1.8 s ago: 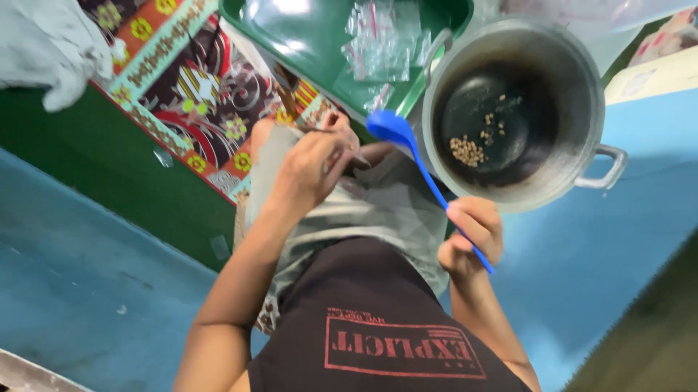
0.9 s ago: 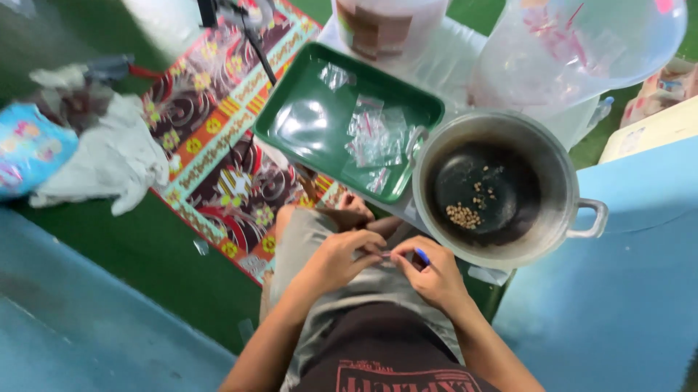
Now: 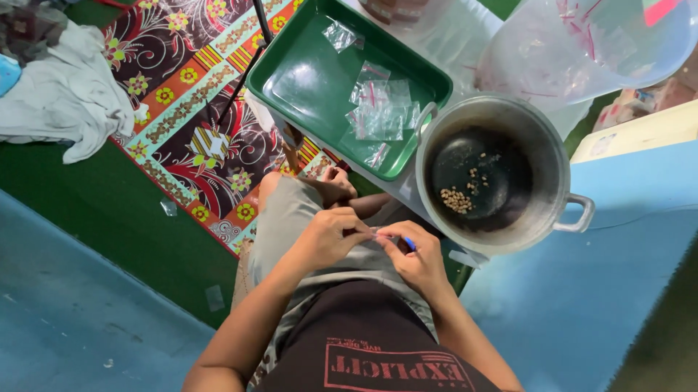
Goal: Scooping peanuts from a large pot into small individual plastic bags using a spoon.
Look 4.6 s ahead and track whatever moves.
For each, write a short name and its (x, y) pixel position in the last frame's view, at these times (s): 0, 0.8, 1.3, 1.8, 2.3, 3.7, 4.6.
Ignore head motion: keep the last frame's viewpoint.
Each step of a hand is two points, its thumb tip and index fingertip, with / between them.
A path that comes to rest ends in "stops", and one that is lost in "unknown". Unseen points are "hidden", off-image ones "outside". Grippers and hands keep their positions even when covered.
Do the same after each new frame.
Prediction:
blue plastic spoon: (409, 243) (417, 263) (504, 186) (638, 68) (580, 208) (448, 268) (423, 274)
small clear zip bag: hidden hidden hidden hidden hidden (360, 114) (367, 212)
left hand: (370, 234)/(368, 235) (405, 341)/(447, 293) outside/(447, 391) (350, 295)/(359, 266) (125, 224)/(139, 209) (355, 137)/(355, 110) (347, 212)/(352, 202)

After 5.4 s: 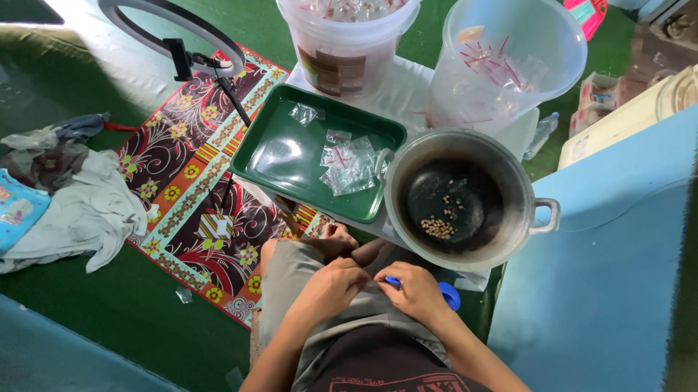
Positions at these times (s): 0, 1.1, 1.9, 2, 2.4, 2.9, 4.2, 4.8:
blue plastic spoon: (423, 290) (421, 293) (410, 278) (432, 257) (478, 219) (455, 235) (462, 233) (475, 225)
small clear zip bag: (371, 282) (377, 274) (352, 270) (348, 261) (345, 262) (344, 263) (342, 258) (341, 247)
left hand: (360, 286)/(367, 280) (366, 277)/(373, 279) (353, 270)/(347, 275) (349, 267)/(343, 269) (347, 272)/(343, 269) (346, 272)/(342, 268) (345, 265)/(342, 262) (344, 253)/(341, 251)
right hand: (381, 287)/(377, 281) (381, 286)/(388, 288) (435, 254)/(405, 257) (493, 251)/(443, 248) (487, 230)/(487, 218) (474, 245)/(462, 235) (488, 242)/(475, 238) (505, 237)/(490, 230)

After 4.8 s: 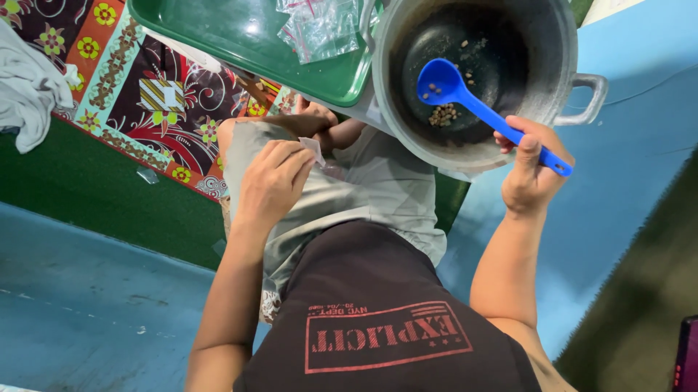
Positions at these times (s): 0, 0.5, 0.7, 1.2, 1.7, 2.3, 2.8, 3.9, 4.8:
blue plastic spoon: (489, 115) (493, 115) (482, 125) (356, 159) (362, 152) (393, 171) (387, 181) (455, 205) (498, 139)
small clear zip bag: (312, 150) (309, 147) (308, 147) (310, 154) (308, 147) (325, 175) (348, 185) (447, 133) hidden
spoonful of peanuts: (432, 90) (436, 88) (409, 97) (302, 134) hidden hidden hidden hidden hidden
left hand: (316, 158)/(311, 155) (309, 155)/(311, 148) (306, 155)/(305, 147) (311, 150)/(299, 151) (309, 147)/(298, 151) (329, 173)/(322, 170) (342, 188)/(342, 174) (337, 185)/(337, 181) (295, 175)/(298, 165)
right hand: (529, 133)/(507, 121) (537, 138)/(516, 123) (542, 152)/(513, 138) (380, 189)/(374, 172) (391, 185)/(383, 165) (372, 179)/(369, 148) (350, 187)/(350, 187) (478, 130)/(478, 146) (404, 175)/(378, 124)

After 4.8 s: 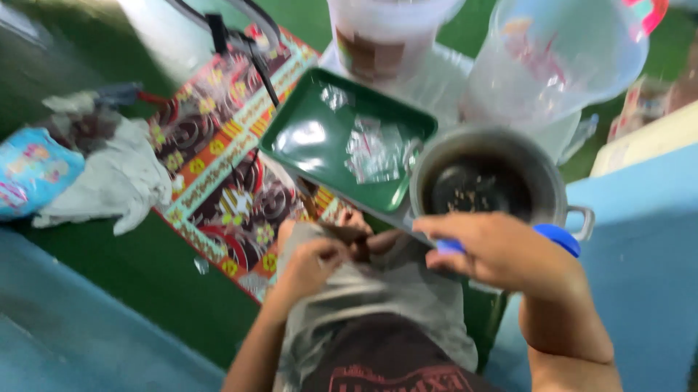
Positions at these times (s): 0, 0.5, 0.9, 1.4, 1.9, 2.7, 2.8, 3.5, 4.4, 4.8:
blue plastic spoon: (504, 244) (438, 331) (419, 314) (402, 276) (418, 273) (447, 277) (444, 278) (447, 284) (489, 205) (475, 222)
small clear zip bag: hidden (365, 152) (363, 138) (371, 264) (384, 259) (393, 251) (394, 249) (382, 264) (375, 253) (374, 255)
left hand: (343, 260)/(347, 253) (354, 161)/(361, 143) (355, 148)/(352, 146) (358, 273)/(363, 261) (372, 268)/(372, 264) (374, 261)/(374, 257) (375, 264)/(381, 259) (369, 274)/(374, 272) (374, 255)/(366, 252) (370, 254)/(365, 249)
right hand: (437, 263)/(419, 226) (422, 347)/(405, 333) (405, 327)/(394, 313) (378, 288)/(376, 252) (387, 273)/(399, 269) (407, 264)/(411, 265) (405, 265)/(410, 267) (436, 267)/(421, 261) (494, 229)/(495, 214) (497, 242)/(486, 231)

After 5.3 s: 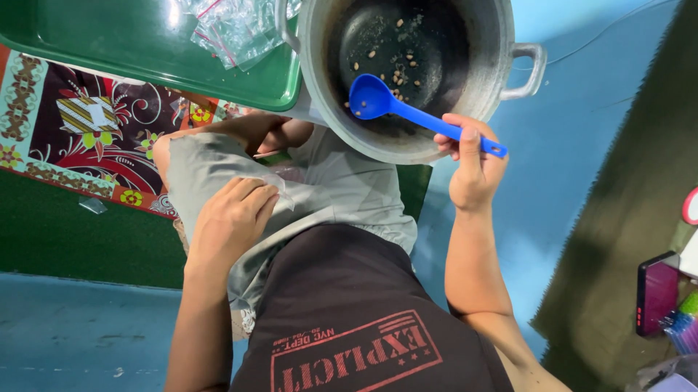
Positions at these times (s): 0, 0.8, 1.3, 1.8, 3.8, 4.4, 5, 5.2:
blue plastic spoon: (422, 118) (346, 152) (308, 183) (365, 212) outside (427, 184) (492, 241) (488, 227)
small clear zip bag: (282, 194) (254, 162) (255, 170) (280, 199) hidden hidden hidden hidden
spoonful of peanuts: (361, 107) (260, 131) hidden hidden hidden hidden hidden hidden
left hand: (278, 195)/(272, 190) (251, 161)/(238, 158) (252, 165)/(237, 169) (274, 195)/(264, 192) (284, 222)/(283, 205) (253, 223)/(253, 211) outside (97, 298)/(171, 251)
right hand: (473, 128)/(447, 121) (407, 198)/(388, 164) (350, 232)/(339, 210) (366, 200)/(347, 194) outside (346, 261)/(313, 202) (453, 278)/(422, 226) (451, 264)/(419, 219)

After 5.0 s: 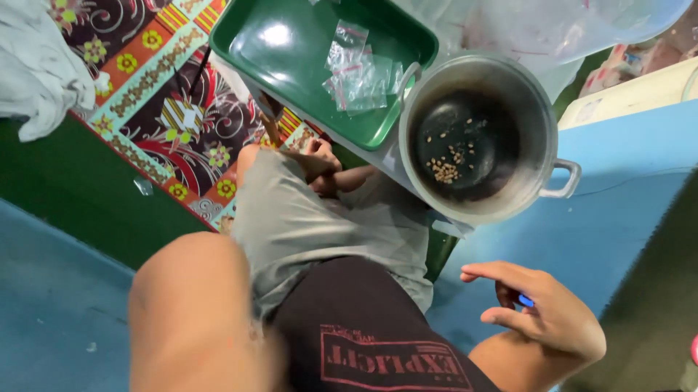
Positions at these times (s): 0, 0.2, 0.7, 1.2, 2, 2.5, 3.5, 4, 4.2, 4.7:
blue plastic spoon: (526, 301) (523, 289) (394, 266) (413, 257) (388, 249) (401, 220) (411, 231) (416, 235) (394, 236) (511, 233)
small clear zip bag: hidden hidden (354, 97) (347, 98) (355, 204) (366, 215) (363, 210) (366, 229) (361, 235) (336, 212)
left hand: (295, 312)/(335, 250) (255, 228)/(312, 215) (346, 112)/(345, 94) (345, 107)/(341, 109) (340, 201)/(351, 208) (360, 222)/(361, 207) (358, 219)/(356, 218) (351, 237)/(355, 232) (350, 239)/(348, 235) (335, 221)/(331, 217)
right hand: (485, 325)/(468, 274) (484, 313)/(466, 268) (383, 281)/(372, 267) (363, 255)/(358, 244) (368, 218)/(368, 211) (371, 220)/(369, 214) (375, 224)/(378, 225) (380, 235)/(386, 236) (380, 238)/(381, 239) (611, 260)/(559, 229)

